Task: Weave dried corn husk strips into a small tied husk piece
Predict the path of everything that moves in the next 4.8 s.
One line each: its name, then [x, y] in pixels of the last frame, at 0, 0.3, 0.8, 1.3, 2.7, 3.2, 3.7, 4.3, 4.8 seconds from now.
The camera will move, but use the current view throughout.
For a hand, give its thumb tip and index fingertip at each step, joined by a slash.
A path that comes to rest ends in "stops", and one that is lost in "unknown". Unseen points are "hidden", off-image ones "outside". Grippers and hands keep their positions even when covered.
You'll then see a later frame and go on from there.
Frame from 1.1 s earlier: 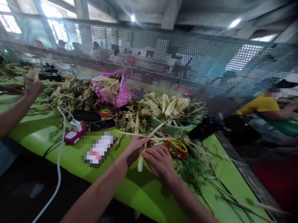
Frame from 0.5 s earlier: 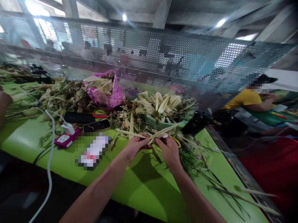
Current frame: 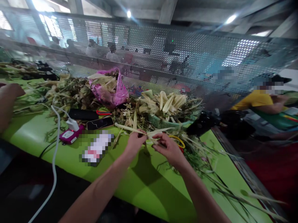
woven corn husk strips: [150, 138] [152, 137] [151, 136] [150, 137] [155, 140] [156, 138] [154, 138] stops
left hand: [148, 137]/[146, 135] [153, 141]/[155, 139] [151, 136]/[151, 138] [149, 136]/[150, 138] [154, 143]/[154, 144] [153, 141]/[152, 143] [155, 141]/[155, 141] [149, 142]/[151, 142] [149, 142]/[150, 143]
right hand: [154, 145]/[154, 139] [164, 145]/[154, 135] [159, 139]/[158, 137] [156, 138]/[153, 136] [156, 140]/[160, 140] [159, 137]/[160, 137] [160, 139]/[160, 138] [159, 140]/[160, 144] [159, 141]/[161, 145]

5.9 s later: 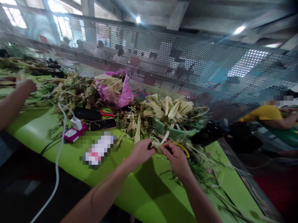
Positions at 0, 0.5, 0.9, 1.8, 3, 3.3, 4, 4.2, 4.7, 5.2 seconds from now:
woven corn husk strips: [157, 145] [157, 144] [157, 145] [156, 146] [160, 140] [162, 141] [165, 143] [166, 143] [167, 141] [160, 141]
left hand: [152, 148]/[152, 149] [152, 149]/[152, 150] [152, 149]/[152, 150] [165, 155]/[160, 151] [154, 138]/[155, 138] [157, 139]/[155, 141] [155, 144]/[158, 146] [153, 145]/[160, 143] [156, 146]/[159, 141] [162, 146]/[164, 143]
right hand: [162, 146]/[162, 151] [159, 147]/[159, 149] [159, 148]/[160, 150] [160, 148]/[159, 145] [162, 144]/[162, 141] [161, 146]/[160, 141] [161, 147]/[161, 145] [161, 147]/[161, 144] [165, 145]/[165, 143] [162, 147]/[164, 140]

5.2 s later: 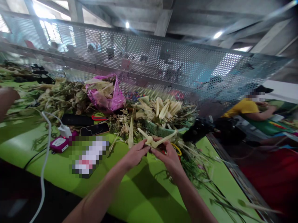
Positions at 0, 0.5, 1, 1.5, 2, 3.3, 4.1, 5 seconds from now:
woven corn husk strips: [151, 142] [156, 148] [152, 146] [153, 146] [148, 142] [141, 136] [140, 140] [153, 149]
left hand: [153, 147]/[155, 144] [158, 153]/[160, 152] [155, 159]/[157, 160] [155, 152]/[156, 151] [152, 145]/[150, 145] [144, 138]/[145, 138] [143, 136]/[142, 136] [152, 150]/[152, 155]
right hand: [154, 148]/[155, 141] [162, 142]/[164, 145] [156, 148]/[154, 148] [164, 143]/[165, 140] [152, 148]/[154, 148] [144, 151]/[143, 147] [148, 151]/[148, 148] [158, 143]/[160, 146]

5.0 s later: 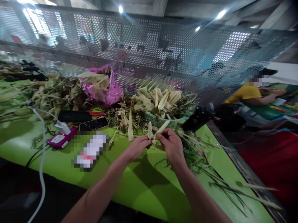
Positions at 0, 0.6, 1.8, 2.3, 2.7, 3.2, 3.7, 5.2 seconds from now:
woven corn husk strips: [153, 139] [145, 138] [154, 143] [161, 151] [155, 140] [148, 137] [147, 133] [146, 135]
left hand: [152, 141]/[151, 145] [144, 132]/[144, 136] [158, 146]/[159, 148] [163, 156]/[159, 159] [154, 140]/[156, 144] [149, 135]/[152, 137] [147, 133]/[148, 131] [146, 140]/[151, 135]
right hand: [157, 133]/[160, 136] [153, 138]/[156, 144] [152, 138]/[153, 140] [159, 134]/[160, 138] [160, 134]/[161, 131] [155, 138]/[156, 139] stops

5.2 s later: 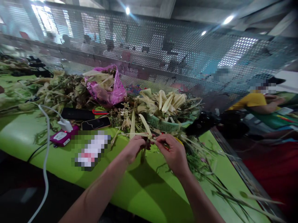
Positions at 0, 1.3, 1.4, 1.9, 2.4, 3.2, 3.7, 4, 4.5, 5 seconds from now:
woven corn husk strips: [149, 138] [151, 138] [152, 138] [153, 141] [157, 145] [158, 154] [152, 138] [154, 139] [151, 135] [155, 137]
left hand: [149, 143]/[154, 137] [153, 138]/[154, 138] [155, 139]/[153, 142] [156, 144]/[154, 147] [160, 152]/[161, 151] [165, 153]/[158, 154] [152, 136]/[152, 138] [155, 138]/[154, 140] [151, 135]/[151, 132] [153, 138]/[153, 136]
right hand: [157, 142]/[157, 143] [158, 140]/[156, 137] [157, 141]/[156, 139] [158, 140]/[157, 140] [159, 139]/[160, 141] [154, 145]/[153, 146] [159, 139]/[158, 138] [160, 139]/[160, 141] [156, 140]/[155, 140] [156, 140]/[155, 138]

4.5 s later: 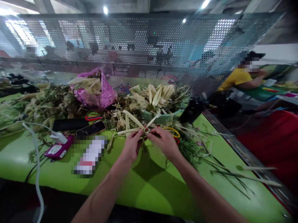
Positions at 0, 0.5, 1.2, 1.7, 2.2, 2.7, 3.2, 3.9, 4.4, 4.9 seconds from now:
left hand: [144, 130]/[145, 127] [147, 133]/[147, 131] [151, 135]/[150, 135] [143, 131]/[142, 133] unknown
right hand: [149, 134]/[149, 134] [150, 134]/[149, 132] [151, 133]/[151, 134] [146, 136]/[147, 137] [145, 141]/[142, 132] [150, 138]/[148, 137] [151, 136]/[148, 135] [151, 132]/[152, 134] [148, 135]/[149, 135] [150, 134]/[150, 132]

